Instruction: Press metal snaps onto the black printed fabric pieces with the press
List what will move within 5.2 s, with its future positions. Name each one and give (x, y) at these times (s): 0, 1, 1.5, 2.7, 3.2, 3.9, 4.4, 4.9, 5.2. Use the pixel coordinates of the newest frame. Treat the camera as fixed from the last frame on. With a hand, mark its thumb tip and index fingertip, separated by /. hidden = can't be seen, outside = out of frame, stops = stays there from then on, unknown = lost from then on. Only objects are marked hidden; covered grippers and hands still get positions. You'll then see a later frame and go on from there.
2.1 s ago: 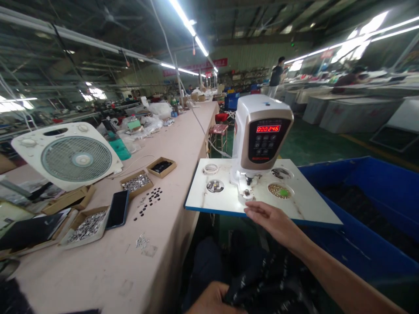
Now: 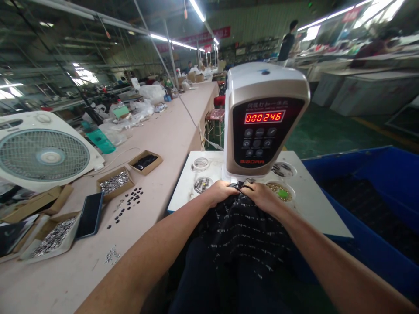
black printed fabric piece: (244, 231) (242, 230) (243, 230) outside hidden hidden hidden hidden hidden
left hand: (238, 193)/(237, 194) (233, 189)/(230, 189) (232, 190)/(229, 189) unknown
right hand: (241, 187)/(243, 196) (242, 188)/(239, 188) (244, 188)/(241, 187) outside unknown

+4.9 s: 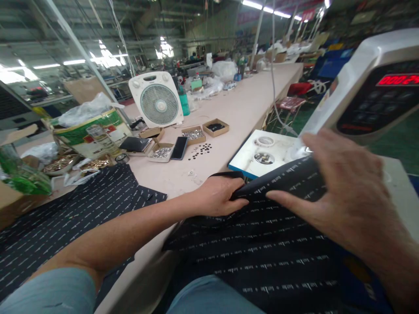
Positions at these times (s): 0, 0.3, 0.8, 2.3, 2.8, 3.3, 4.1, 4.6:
black printed fabric piece: (262, 240) (241, 246) (246, 240) hidden hidden hidden (255, 273) (254, 280)
left hand: (246, 201)/(238, 196) (241, 209)/(243, 192) (233, 208)/(237, 207) unknown
right hand: (268, 188)/(290, 140) (253, 204)/(255, 213) (253, 207)/(253, 211) (210, 153)/(209, 154) (209, 150)/(209, 153) (211, 153)/(214, 154) (263, 253)/(261, 243) (268, 259)/(265, 240)

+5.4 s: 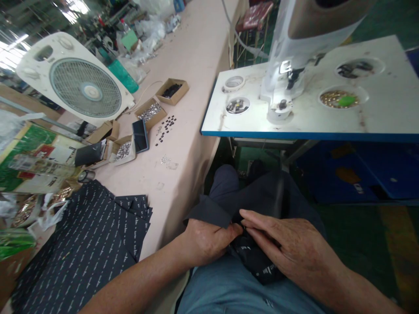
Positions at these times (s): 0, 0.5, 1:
black printed fabric piece: (252, 240) (246, 231) (246, 231)
left hand: (232, 233)/(239, 231) (236, 229)/(242, 228) (244, 229)/(237, 229)

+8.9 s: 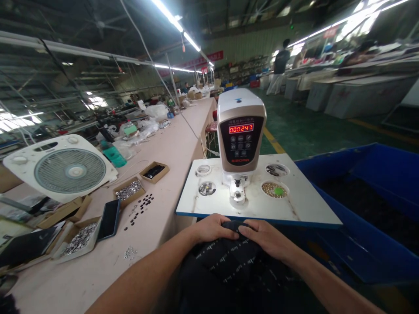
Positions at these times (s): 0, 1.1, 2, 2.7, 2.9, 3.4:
black printed fabric piece: (232, 270) (240, 219) (239, 218) (240, 221) stops
left hand: (241, 239)/(236, 238) (237, 195)/(236, 196) (238, 193)/(235, 194) (232, 197)/(227, 193) stops
right hand: (238, 227)/(244, 237) (238, 190)/(244, 196) (238, 188)/(243, 193) (240, 188)/(239, 190) (242, 187)/(242, 191) (243, 187)/(243, 191)

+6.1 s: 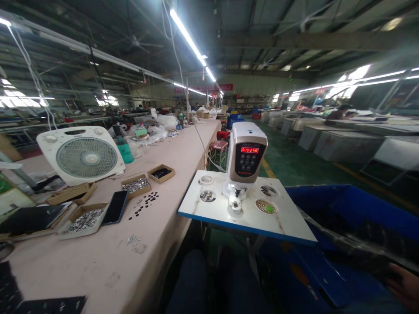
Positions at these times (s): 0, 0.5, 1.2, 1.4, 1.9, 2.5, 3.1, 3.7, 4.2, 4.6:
black printed fabric piece: (26, 301) outside outside outside outside outside outside (189, 300) (198, 296) (196, 293)

